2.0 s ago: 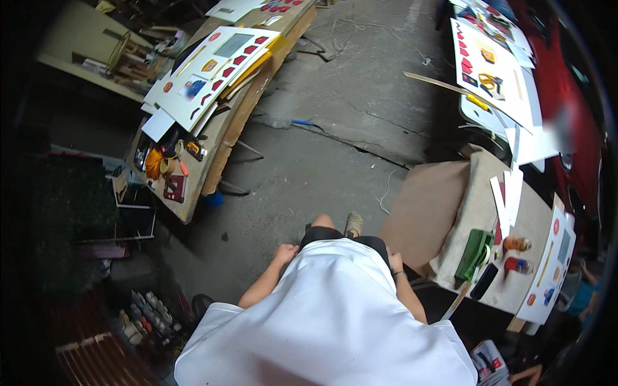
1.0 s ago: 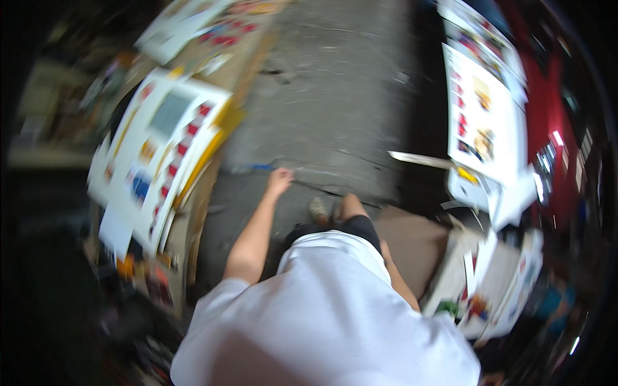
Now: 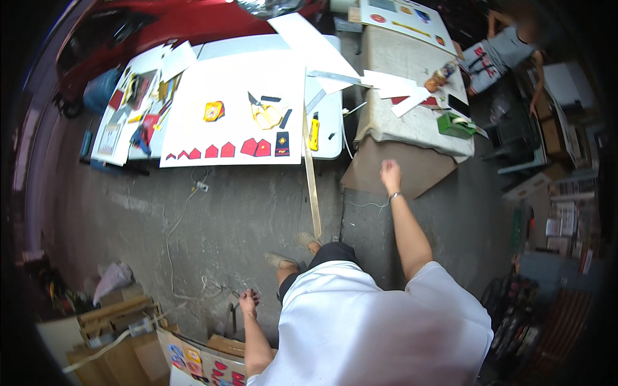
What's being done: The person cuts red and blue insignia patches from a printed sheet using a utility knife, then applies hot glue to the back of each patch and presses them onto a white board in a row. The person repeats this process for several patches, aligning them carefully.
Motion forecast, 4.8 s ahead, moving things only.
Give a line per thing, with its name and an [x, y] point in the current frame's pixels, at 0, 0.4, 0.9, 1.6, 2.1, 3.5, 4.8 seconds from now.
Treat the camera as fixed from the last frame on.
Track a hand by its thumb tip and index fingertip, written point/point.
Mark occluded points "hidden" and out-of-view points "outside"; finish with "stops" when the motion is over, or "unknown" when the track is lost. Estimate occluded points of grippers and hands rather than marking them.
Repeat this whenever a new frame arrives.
left hand: [248, 288]/[252, 290] [235, 240]/[237, 243] [218, 271]/[220, 275] [213, 222]/[215, 226] [215, 215]/[214, 220] [169, 245]/[172, 250] [217, 178]/[219, 156]
right hand: [382, 159]/[383, 162] [402, 90]/[423, 84] [368, 96]/[383, 90] [406, 115]/[390, 115] [335, 136]/[333, 143] [171, 170]/[178, 173] [229, 169]/[233, 150]

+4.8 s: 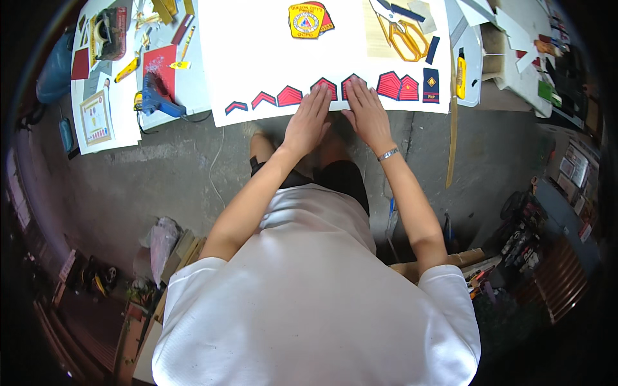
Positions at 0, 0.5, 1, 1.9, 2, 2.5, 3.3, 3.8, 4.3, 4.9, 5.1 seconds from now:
yellow utility knife: [461, 75] [461, 75] [461, 75] [461, 75] [461, 75] [461, 75] [437, 81] [355, 96] [358, 100] stops
left hand: [328, 124]/[329, 93] [323, 111]/[328, 87] [329, 114]/[330, 87] [331, 119]/[329, 90] [330, 115]/[331, 87] [322, 115]/[327, 87] [326, 112]/[332, 95] stops
right hand: [345, 109]/[350, 82] [354, 107]/[344, 87] [350, 112]/[345, 86] [347, 112]/[349, 82] [346, 112]/[348, 83] [408, 68]/[407, 60] [427, 83]/[431, 71] [356, 98]/[343, 81] [359, 102]/[347, 86] stops

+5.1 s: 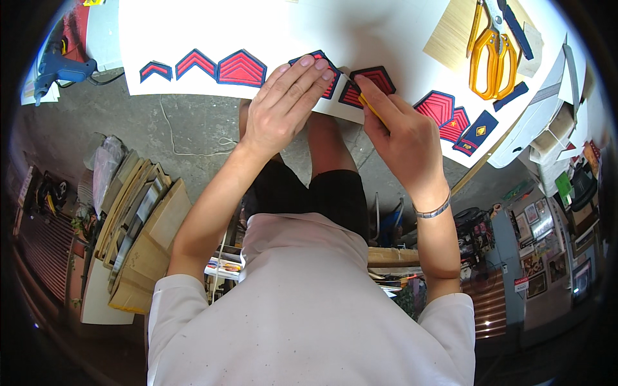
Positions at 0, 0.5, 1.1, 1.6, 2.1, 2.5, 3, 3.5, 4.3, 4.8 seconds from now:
yellow utility knife: [366, 103] [367, 105] [380, 98] [382, 93] [381, 93] [380, 94] [379, 97] [389, 86] [378, 95] [399, 96]
left hand: [311, 93]/[327, 75] [307, 98]/[328, 73] [311, 95]/[326, 77] [305, 96]/[321, 74] [306, 96]/[323, 74] [307, 94]/[324, 75] [304, 96]/[322, 74] [305, 95]/[325, 76] [311, 114]/[323, 76] [322, 91]/[326, 66]
right hand: [371, 109]/[360, 78] [374, 116]/[363, 82] [379, 103]/[381, 79] [377, 96]/[382, 84] [374, 95]/[380, 84] [372, 97]/[378, 84] [367, 97]/[376, 87] [375, 86]/[384, 79] [368, 97]/[375, 87] [383, 94]/[393, 82]

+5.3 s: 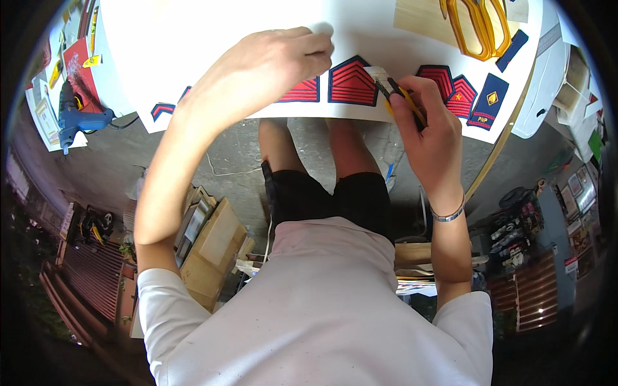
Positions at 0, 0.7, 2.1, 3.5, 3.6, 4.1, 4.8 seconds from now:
yellow utility knife: [402, 98] [448, 128] [532, 103] stops
red and blue chevron patch: [436, 79] [436, 79] [436, 79] [436, 79] [436, 79] [420, 75] [346, 113]
left hand: [306, 71]/[317, 57] [170, 77]/[161, 90] [311, 127]/[317, 91] [241, 152]/[238, 163] [242, 144]/[238, 152] [294, 167]/[285, 149] [310, 106]/[300, 57]
right hand: [396, 97]/[403, 84] [449, 125]/[453, 110] [328, 117]/[326, 90] [338, 188]/[347, 189] [357, 185]/[362, 183] [410, 71]/[438, 56] [337, 95]/[335, 77]

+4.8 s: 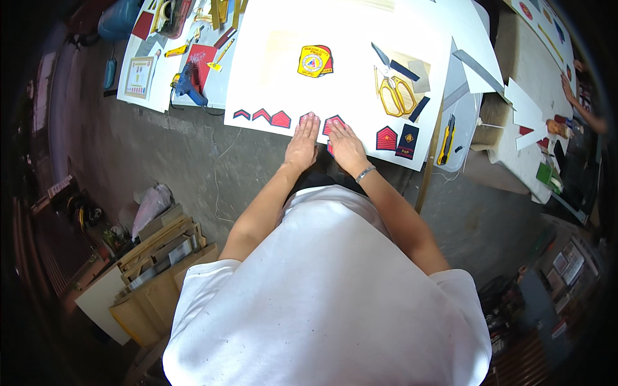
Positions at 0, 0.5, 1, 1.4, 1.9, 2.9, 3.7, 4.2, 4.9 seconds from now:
red and blue chevron patch: [331, 148] [327, 153] [335, 152] [288, 141] [179, 139] [145, 102] [134, 94] [129, 99] [129, 101]
blue hot glue gun: [188, 84] [188, 84] [188, 84] [188, 84] [188, 84] [190, 90] [121, 108] [118, 110] [115, 110]
left hand: [314, 147]/[315, 117] [318, 148]/[318, 117] [321, 151]/[318, 116] [290, 157]/[278, 128] [185, 137]/[188, 132] [150, 105]/[155, 100] [140, 98]/[148, 86] [135, 101]/[143, 89] [135, 105]/[142, 93]
right hand: [329, 140]/[330, 132] [328, 148]/[329, 140] [334, 139]/[335, 125] [305, 129]/[306, 128] [212, 102]/[220, 100] [204, 102]/[215, 105] [141, 120]/[149, 109] [139, 122]/[147, 112] [137, 122]/[145, 114]

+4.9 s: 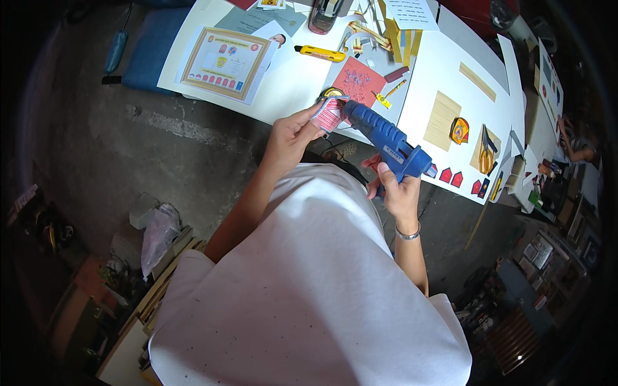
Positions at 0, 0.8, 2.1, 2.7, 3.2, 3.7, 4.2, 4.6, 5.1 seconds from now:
red and blue chevron patch: [329, 114] [330, 108] [334, 100] stops
left hand: [317, 120]/[323, 103] [316, 115]/[322, 97] [315, 105]/[317, 101] [319, 107]/[320, 105] [315, 105]/[320, 102] [313, 104]/[318, 101] stops
right hand: [380, 163]/[378, 152] [385, 161]/[382, 152] [373, 161]/[373, 145] [372, 159]/[369, 146] [368, 163]/[367, 153] [367, 166]/[366, 156] [369, 169]/[369, 161] [373, 165]/[372, 155] [371, 170]/[372, 165]

